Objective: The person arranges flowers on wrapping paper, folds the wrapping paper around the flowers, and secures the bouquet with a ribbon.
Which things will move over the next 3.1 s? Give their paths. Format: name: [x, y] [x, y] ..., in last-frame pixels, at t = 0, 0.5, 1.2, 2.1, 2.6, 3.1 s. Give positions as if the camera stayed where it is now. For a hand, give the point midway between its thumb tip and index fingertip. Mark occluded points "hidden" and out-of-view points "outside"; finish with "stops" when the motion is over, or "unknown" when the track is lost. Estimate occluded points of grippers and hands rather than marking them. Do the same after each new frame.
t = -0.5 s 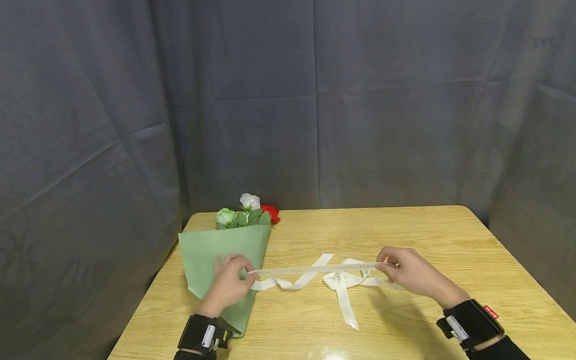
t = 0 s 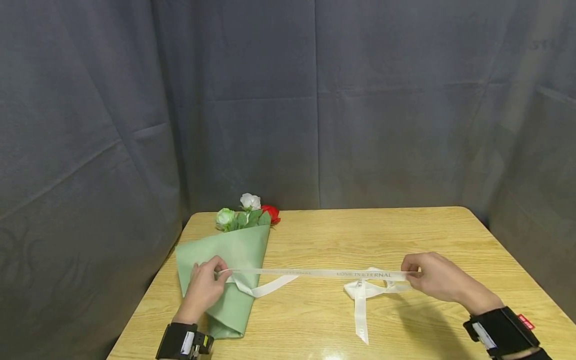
white printed ribbon: [332, 274] [335, 271] [341, 276] [345, 296] [345, 291] [346, 300]
left hand: [234, 267] [213, 265] [200, 276] [193, 282] [185, 292] [198, 282]
right hand: [397, 273] [424, 268] unknown

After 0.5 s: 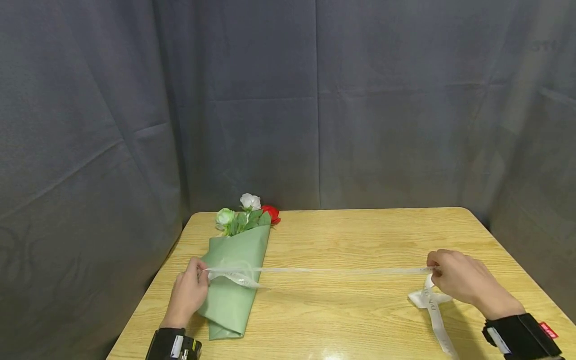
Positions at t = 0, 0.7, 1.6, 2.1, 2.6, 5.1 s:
white printed ribbon: [335, 271] [341, 277] [345, 297] [345, 292] [346, 301] [347, 317]
left hand: [213, 265] [200, 276] [193, 282] [185, 292] [198, 282] [197, 302]

